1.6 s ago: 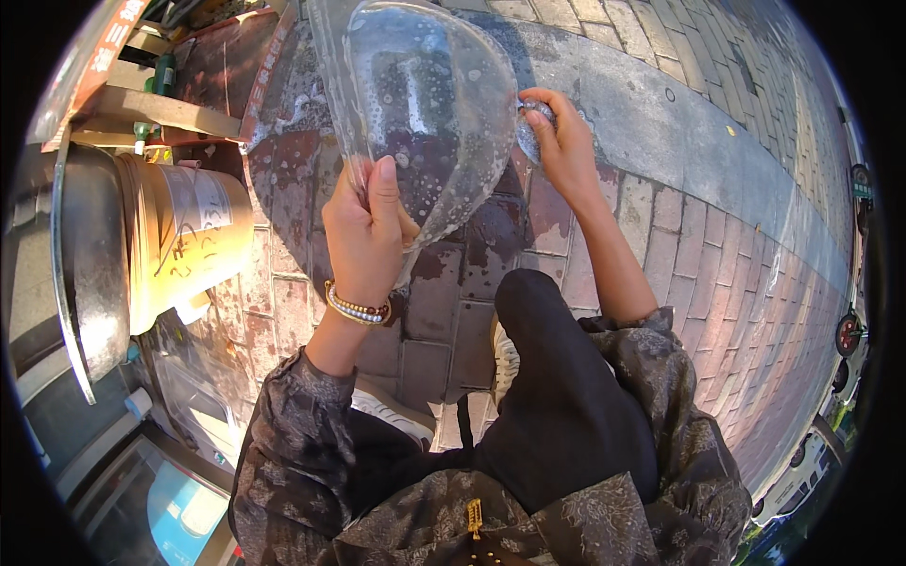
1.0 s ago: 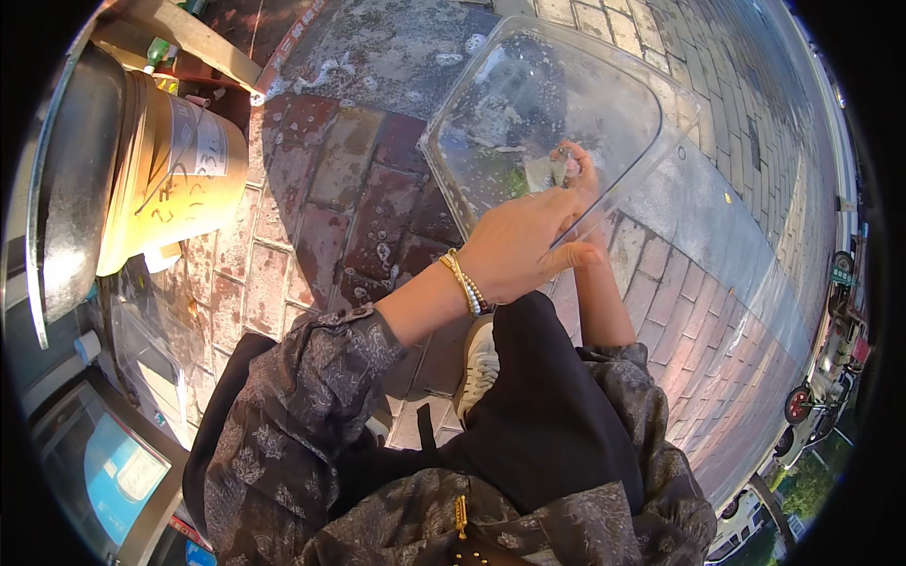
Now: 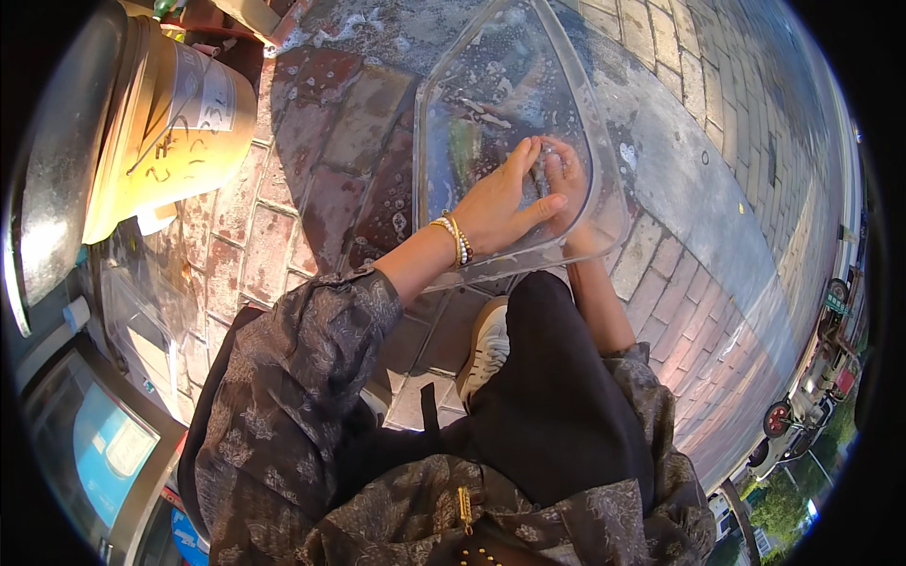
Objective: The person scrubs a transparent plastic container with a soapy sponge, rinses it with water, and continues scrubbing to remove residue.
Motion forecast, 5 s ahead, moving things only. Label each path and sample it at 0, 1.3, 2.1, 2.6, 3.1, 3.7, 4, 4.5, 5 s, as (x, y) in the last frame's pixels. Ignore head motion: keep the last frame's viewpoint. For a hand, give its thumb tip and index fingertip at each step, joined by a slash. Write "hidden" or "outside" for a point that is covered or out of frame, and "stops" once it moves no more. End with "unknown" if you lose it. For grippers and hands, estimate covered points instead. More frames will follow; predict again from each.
transparent plastic container lid: (517, 149) (448, 134) (403, 150) (390, 161) (386, 164) (387, 169) (386, 170) (377, 169) (396, 141)
silvery blue scouring sponge: (541, 173) (531, 185) (516, 185) (513, 167) (517, 171) (520, 177) (522, 179) (510, 168) (558, 166)
left hand: (561, 207)/(523, 137) (498, 173)/(493, 127) (468, 132)/(495, 143) (399, 130)/(475, 128) (387, 127)/(471, 128) (392, 128)/(471, 131) (402, 128)/(473, 130) (400, 125)/(466, 125) (355, 150)/(398, 106)
right hand: (548, 153)/(538, 143) (517, 132)/(511, 146) (499, 132)/(510, 128) (503, 133)/(508, 110) (506, 136)/(506, 111) (499, 128)/(509, 115) (500, 129)/(512, 118) (497, 135)/(500, 109) (543, 138)/(545, 113)

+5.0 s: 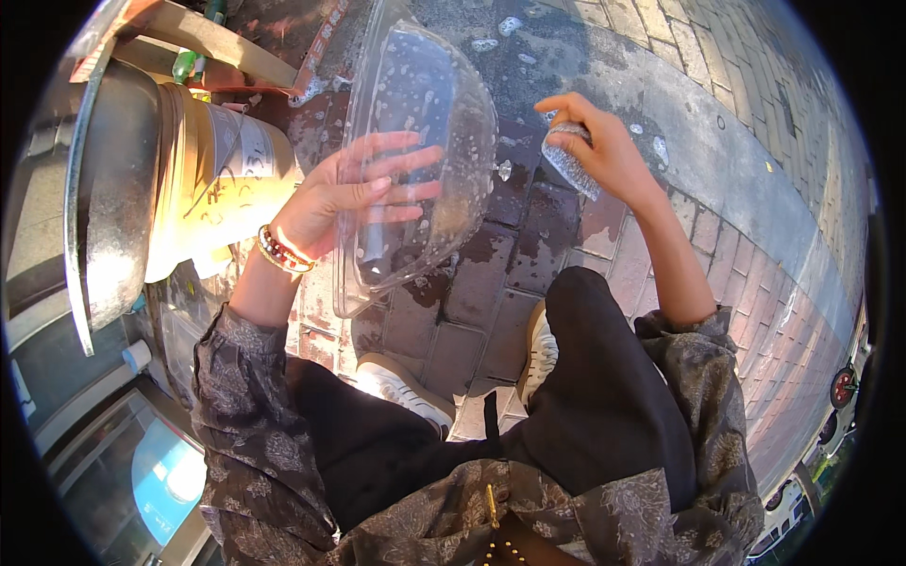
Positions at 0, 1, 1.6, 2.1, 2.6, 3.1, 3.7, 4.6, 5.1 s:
transparent plastic container lid: (415, 158) (445, 142) (433, 121) (451, 105) (415, 109) (516, 75) (490, 110) (430, 86) (419, 92)
silvery blue scouring sponge: (568, 156) (467, 64) (458, 22) (506, 39) (432, 48) (407, 76) (366, 125) (476, 35) (494, 47)
left hand: (379, 170)/(412, 130) (410, 189)/(414, 152) (404, 172)/(400, 160) (400, 225)/(390, 173) (348, 115)/(360, 101) (382, 166)/(379, 164) (372, 117)/(381, 123) (301, 58)/(326, 100) (300, 54)/(315, 85)
right hand: (547, 132)/(545, 109) (466, 36)/(456, 22) outside (504, 17)/(484, 24) (442, 39)/(454, 5) (503, 37)/(469, 40) (366, 41)/(392, 52) (464, 28)/outside (487, 23)/(482, 6)

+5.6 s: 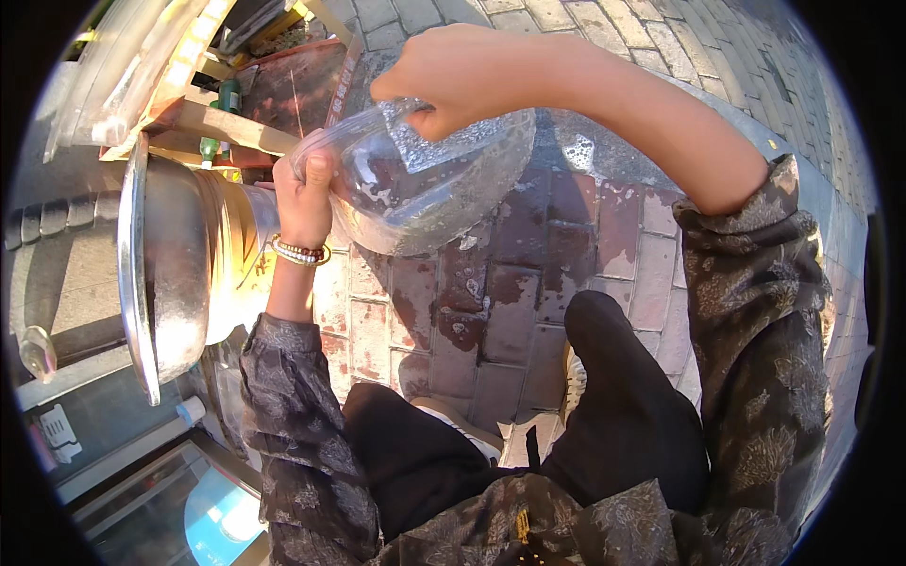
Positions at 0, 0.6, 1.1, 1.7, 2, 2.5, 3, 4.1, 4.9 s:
transparent plastic container lid: (425, 173) (416, 161) (409, 175) (396, 178) (392, 180) (393, 186) (386, 201) (365, 206) (362, 203)
silvery blue scouring sponge: (429, 139) (504, 99) (407, 153) (387, 165) (474, 116) (434, 132) (423, 135) (381, 161) (441, 162)
left hand: (311, 148)/(333, 170) (293, 147)/(322, 168) (289, 175)/(323, 156) (272, 181)/(304, 160) (270, 201)/(298, 184) (282, 204)/(305, 188) (278, 231)/(306, 236) (294, 221)/(296, 239) (284, 215)/(290, 213)
right hand: (434, 108)/(422, 93) (471, 87)/(466, 74) (408, 131)/(401, 113) (384, 139)/(381, 123) (463, 101)/(451, 89) (402, 133)/(399, 117) (386, 145)/(382, 127) (384, 150)/(372, 119) (444, 170)/(432, 155)

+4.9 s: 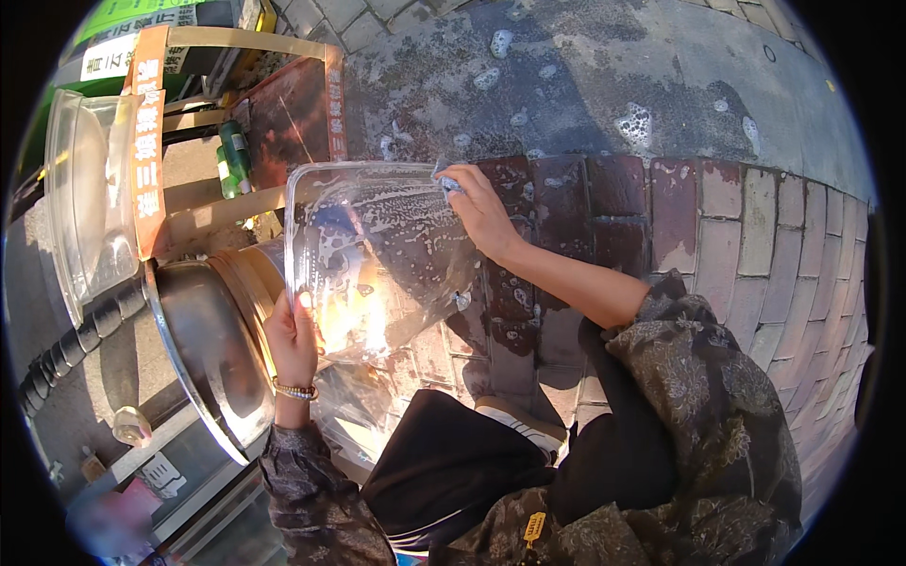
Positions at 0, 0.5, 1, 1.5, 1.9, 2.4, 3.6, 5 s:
transparent plastic container lid: (375, 255) (370, 258) (365, 254) (360, 270) (359, 263) (362, 268) (400, 266) (407, 269)
silvery blue scouring sponge: (449, 184) (451, 186) (454, 184) (306, 236) (358, 187) (341, 192) (346, 189) (389, 179)
left hand: (301, 298)/(308, 288) (294, 300)/(307, 307) (288, 296)/(301, 308) (289, 301)/(303, 308) (291, 302)/(303, 312) (292, 300)/(305, 313) (332, 306)/(327, 326) (342, 296)/(335, 319)
right hand: (454, 195)/(438, 177) (461, 189)/(445, 175) (462, 190)/(446, 178) (322, 244)/(295, 222) (384, 207)/(357, 191) (371, 209)/(338, 205) (290, 170)/(317, 196) (377, 212)/(343, 171)

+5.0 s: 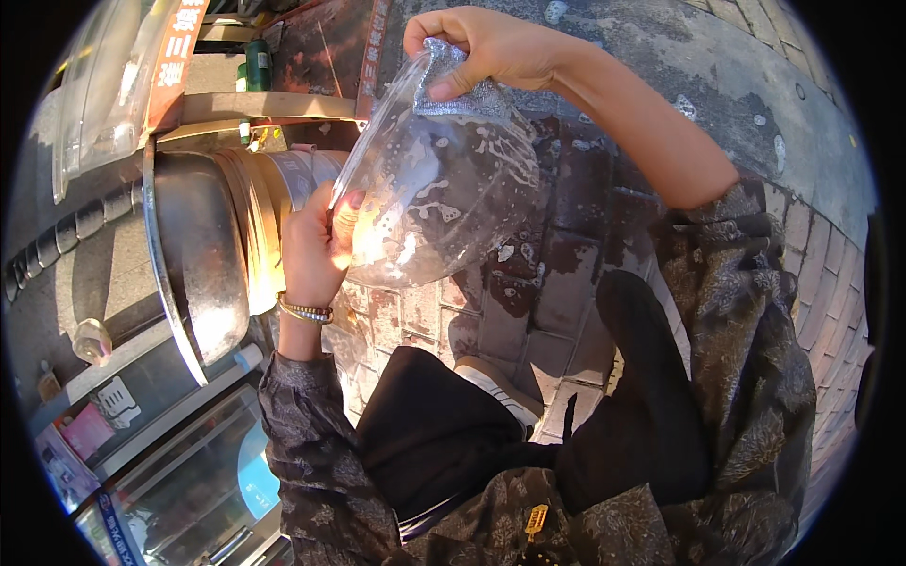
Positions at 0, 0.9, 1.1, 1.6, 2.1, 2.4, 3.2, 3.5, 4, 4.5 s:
transparent plastic container lid: (436, 181) (434, 182) (439, 186) (444, 194) (421, 195) (415, 207) (404, 176) (454, 189) (455, 140) (439, 114)
silvery blue scouring sponge: (446, 82) (442, 93) (413, 119) (446, 101) (432, 105) (365, 224) (462, 39) (358, 213) (515, 29) (526, 59)
left hand: (361, 195)/(343, 222) (361, 187)/(339, 208) (362, 193)/(342, 215) (372, 200)/(354, 208) (349, 217)/(338, 225) (318, 217)/(347, 213) (316, 179)/(344, 205) (303, 167)/(349, 171) (364, 159)/(357, 177) (327, 136)/(324, 145)
right hand: (426, 109)/(399, 65) (438, 116)/(404, 82) (429, 121)/(392, 105) (479, 102)/(455, 85) (445, 122)/(442, 97) (371, 224)/(368, 192) (460, 66)/(461, 51) (370, 215)/(381, 188) (508, 56)/(490, 31) (511, 61)/(494, 52)

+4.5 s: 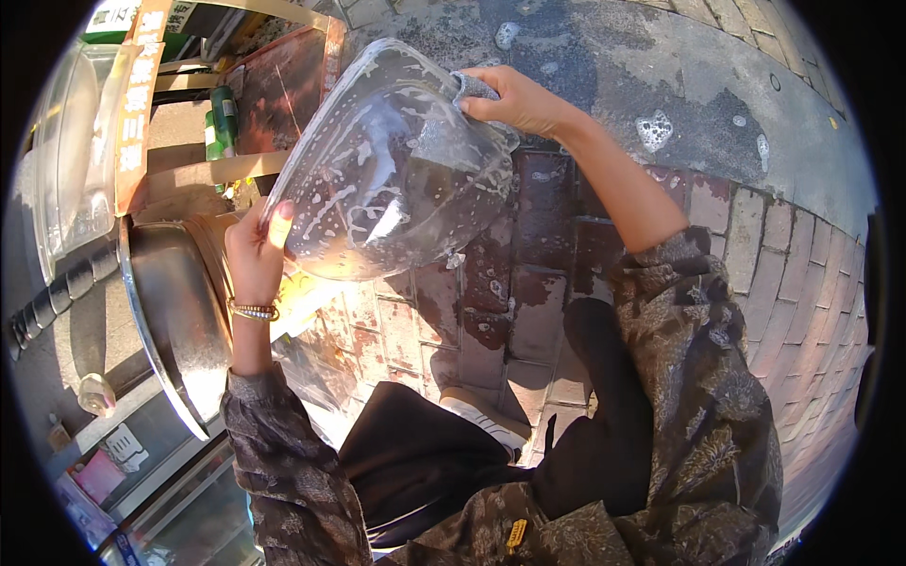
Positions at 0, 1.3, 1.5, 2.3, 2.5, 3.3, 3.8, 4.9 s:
transparent plastic container lid: (392, 167) (366, 228) (352, 241) (385, 360) (378, 338) (387, 265) (370, 325) (348, 322)
silvery blue scouring sponge: (474, 99) (343, 154) (505, 159) (267, 363) (488, 212) (525, 132) (284, 274) (305, 276)
left hand: (285, 205)/(286, 210) (252, 289)/(270, 310) (227, 314)/(247, 336) (259, 375)/(255, 375) (220, 370)/(232, 379) (197, 336)/(218, 343) (270, 316)/(283, 303) (242, 367)/(263, 356)
right hand: (456, 106)/(442, 95) (320, 161)/(325, 127) (483, 156)/(475, 137) (298, 371)/(289, 348) (471, 226)/(466, 203) (500, 167)/(497, 131) (296, 291)/(282, 241) (317, 281)/(300, 250)

